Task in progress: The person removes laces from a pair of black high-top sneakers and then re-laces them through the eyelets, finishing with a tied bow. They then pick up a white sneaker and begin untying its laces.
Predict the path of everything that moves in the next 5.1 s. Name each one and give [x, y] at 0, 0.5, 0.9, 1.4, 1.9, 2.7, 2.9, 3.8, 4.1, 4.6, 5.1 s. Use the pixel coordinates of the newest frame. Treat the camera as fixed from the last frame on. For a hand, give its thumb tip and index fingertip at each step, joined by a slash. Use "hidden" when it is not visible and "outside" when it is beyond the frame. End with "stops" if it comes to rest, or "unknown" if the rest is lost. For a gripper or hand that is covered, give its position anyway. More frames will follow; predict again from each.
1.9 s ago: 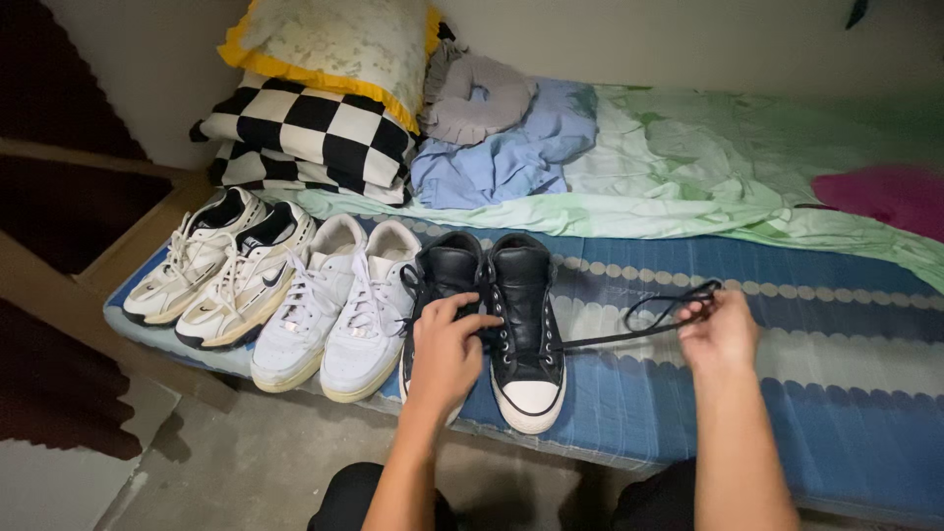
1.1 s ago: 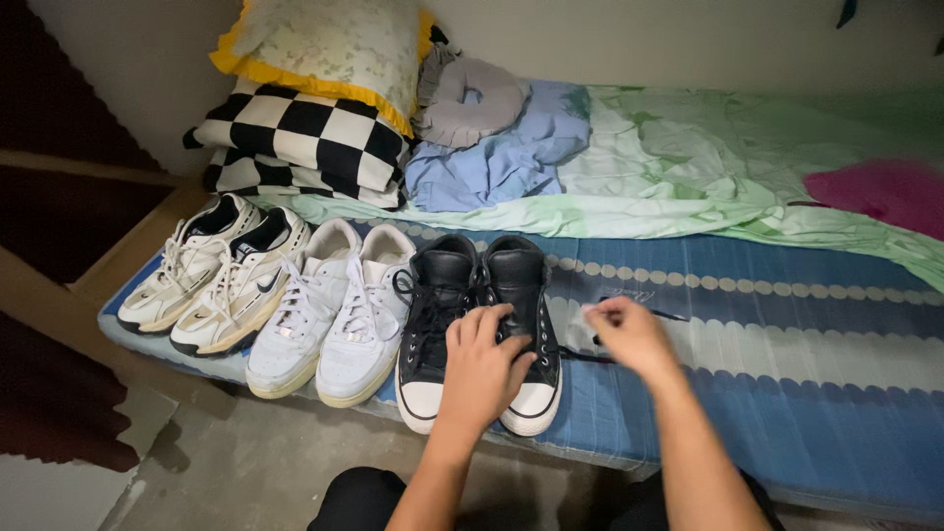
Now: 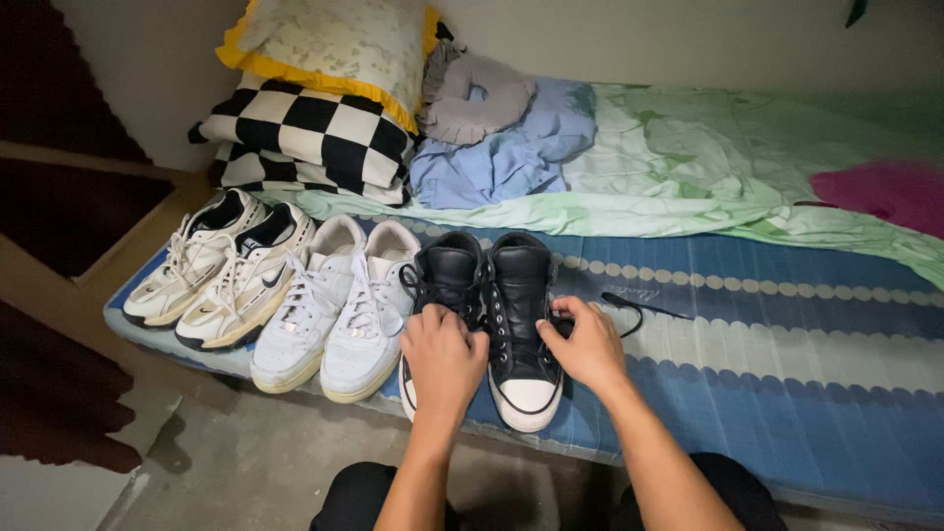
black shoelace: [622, 310] [626, 309] [627, 308] [472, 345] [475, 346] [620, 305] [620, 305] [433, 334] [367, 339] [388, 336] [452, 351]
left hand: [475, 333]/[463, 335] [533, 345]/[530, 326] [531, 345]/[526, 336] [420, 312]/[411, 309] [440, 310]/[432, 299] [533, 344]/[525, 336] [527, 340]/[517, 331] [359, 302]/[351, 299] [465, 313]/[459, 300] [525, 343]/[519, 334] [397, 305]/[393, 301]

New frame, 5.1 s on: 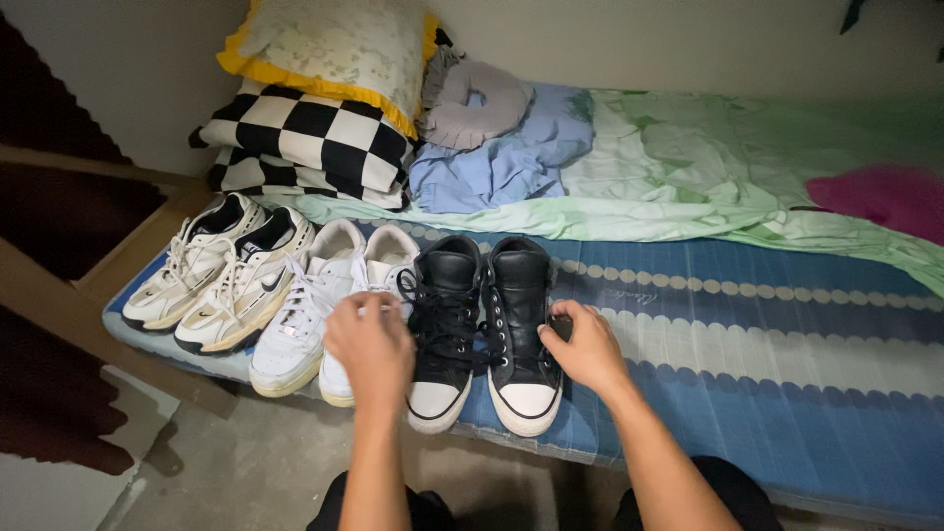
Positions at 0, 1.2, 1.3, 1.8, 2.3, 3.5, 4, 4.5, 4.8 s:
black shoelace: [450, 354] [372, 346] [372, 346] [375, 346] [560, 331] [374, 353] [374, 354] [543, 335] [569, 333]
left hand: [396, 308]/[392, 303] [487, 360]/[497, 323] [491, 361]/[498, 320] [514, 373]/[510, 325] [513, 376]/[507, 326] [495, 369]/[487, 351] [475, 351]/[471, 333] [480, 355]/[466, 350] [478, 356]/[469, 351]
right hand: [543, 329]/[556, 312] [529, 353]/[532, 347] [530, 349]/[533, 344] [517, 359]/[521, 340] [602, 310]/[600, 309] [531, 346]/[531, 334] [540, 336]/[542, 332] [575, 319]/[575, 315] [617, 304]/[616, 301]

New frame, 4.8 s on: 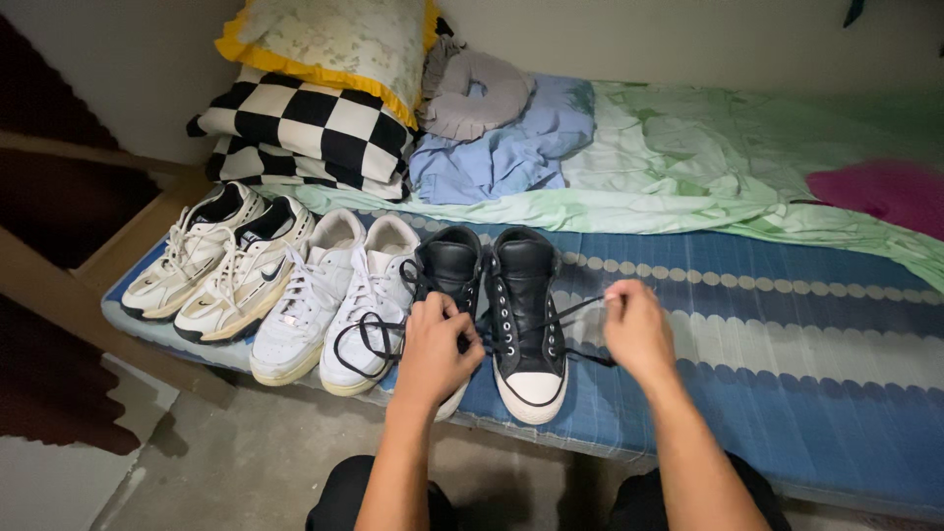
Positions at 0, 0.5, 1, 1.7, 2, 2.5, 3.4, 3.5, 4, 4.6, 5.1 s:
black shoelace: [568, 324] [628, 321] [572, 334] [617, 323] [629, 328] [574, 339] [561, 299] [571, 302] [666, 306] [691, 308] [683, 327]
left hand: [477, 347]/[468, 342] [476, 344]/[469, 337] [484, 339]/[477, 336] [450, 354]/[441, 330] [414, 322]/[405, 307] [381, 279]/[371, 274] [509, 300]/[493, 282] [522, 308]/[506, 282] [577, 347]/[580, 344] [491, 328]/[486, 328] [507, 340]/[497, 339]
right hand: [616, 295]/[615, 293] [736, 294]/[741, 288] [532, 344]/[531, 329] [694, 273]/[697, 272] [769, 271]/[778, 271] [577, 295]/[573, 268] [626, 309]/[609, 282] [655, 316]/[650, 287] [791, 297]/[834, 284] [928, 289]/outside outside

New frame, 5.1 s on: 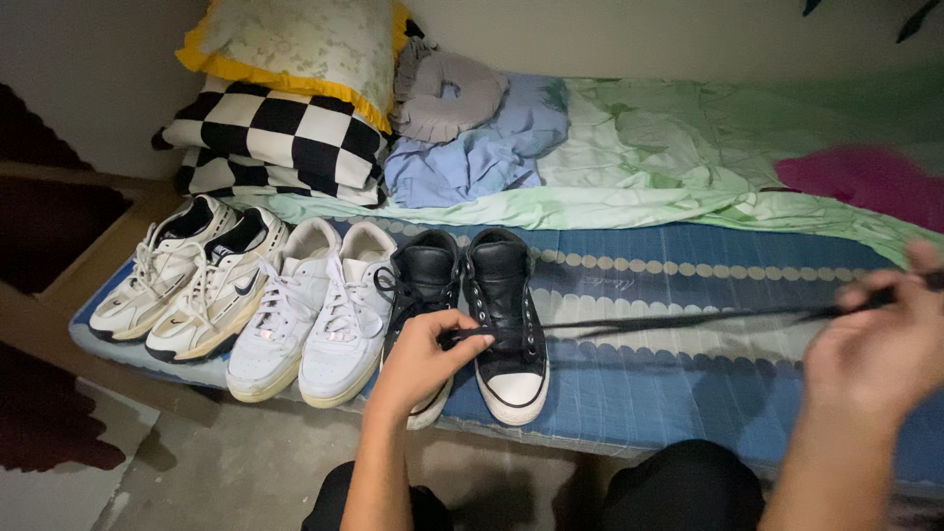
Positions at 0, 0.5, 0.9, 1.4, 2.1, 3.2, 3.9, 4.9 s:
black high-top sneaker: [506, 326] [506, 326] [506, 326] [506, 326] [507, 327] [634, 273] [911, 270] outside
black shoelace: [656, 322] [518, 340] [501, 337] [509, 307] [535, 352] [638, 313] [892, 318] [942, 370]
left hand: [487, 343]/[477, 342] [502, 348]/[489, 336] [499, 335]/[484, 343] [474, 300]/[471, 306] [498, 329]/[470, 321] [582, 295]/[581, 278] [859, 274]/[831, 266] [752, 268]/[738, 264]
right hand: [911, 281]/[940, 261] [558, 330]/[529, 285] [516, 343]/[492, 295] [528, 303]/[528, 267] [560, 305]/[570, 302] [637, 313]/[657, 267] [879, 310]/[907, 287] [793, 299]/[837, 269]

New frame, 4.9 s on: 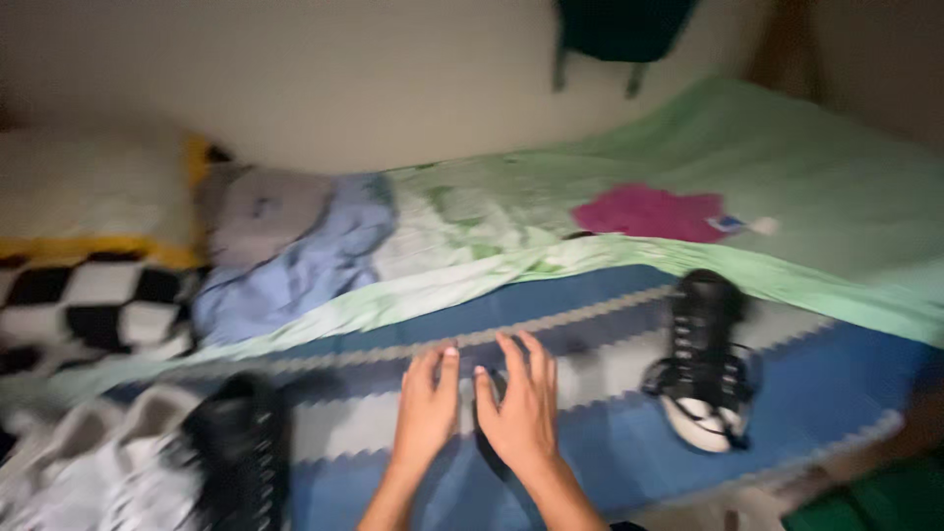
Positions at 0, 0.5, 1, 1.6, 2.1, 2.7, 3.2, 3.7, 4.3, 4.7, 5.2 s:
black high-top sneaker: [240, 454] [240, 454] [266, 503] [306, 488] [324, 471] [319, 475] [328, 449] [326, 452] [332, 469] stops
black shoelace: hidden hidden [302, 474] [317, 455] [321, 446] [299, 452] [300, 481] [298, 472] [307, 455] [312, 447] [322, 435]
left hand: [452, 354]/[451, 347] [248, 400]/[249, 390] [267, 464]/[276, 461] [283, 463]/[302, 471] [291, 487]/[288, 453] [284, 483]/[282, 484] [247, 496]/[256, 491] [269, 485]/[274, 448] [310, 457]/[301, 442] [269, 453]/[260, 448] [199, 451]/[206, 459]
right hand: [482, 374]/[502, 336] [339, 458]/[370, 417] [319, 463]/[335, 439] [354, 447]/[360, 425] [369, 438]/[357, 415] [331, 443]/[333, 420] outside outside [336, 461]/[330, 436] [371, 439]/[383, 423] [451, 362]/[456, 360]

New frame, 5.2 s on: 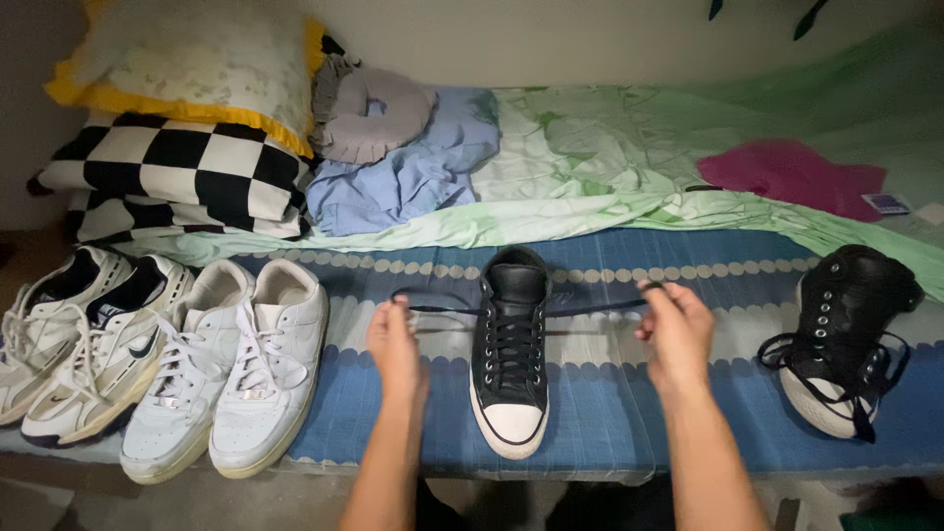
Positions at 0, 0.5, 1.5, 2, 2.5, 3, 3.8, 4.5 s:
black shoelace: [513, 317] [513, 319] [505, 329] [499, 332] [510, 324] [504, 326] [469, 338] [466, 339]
left hand: [400, 300]/[403, 308] [349, 318]/[334, 309] [499, 329]/[488, 311] [503, 343]/[497, 322] [491, 336]/[501, 321] [473, 328]/[468, 324] [448, 323]/[464, 340] [449, 326]/[454, 334]
right hand: [646, 287]/[648, 287] [705, 295]/[712, 296] [510, 336]/[509, 312] [506, 334]/[507, 327] [473, 356]/[468, 336] [530, 331]/[526, 304] [468, 376]/[464, 363] [503, 346]/[504, 325]

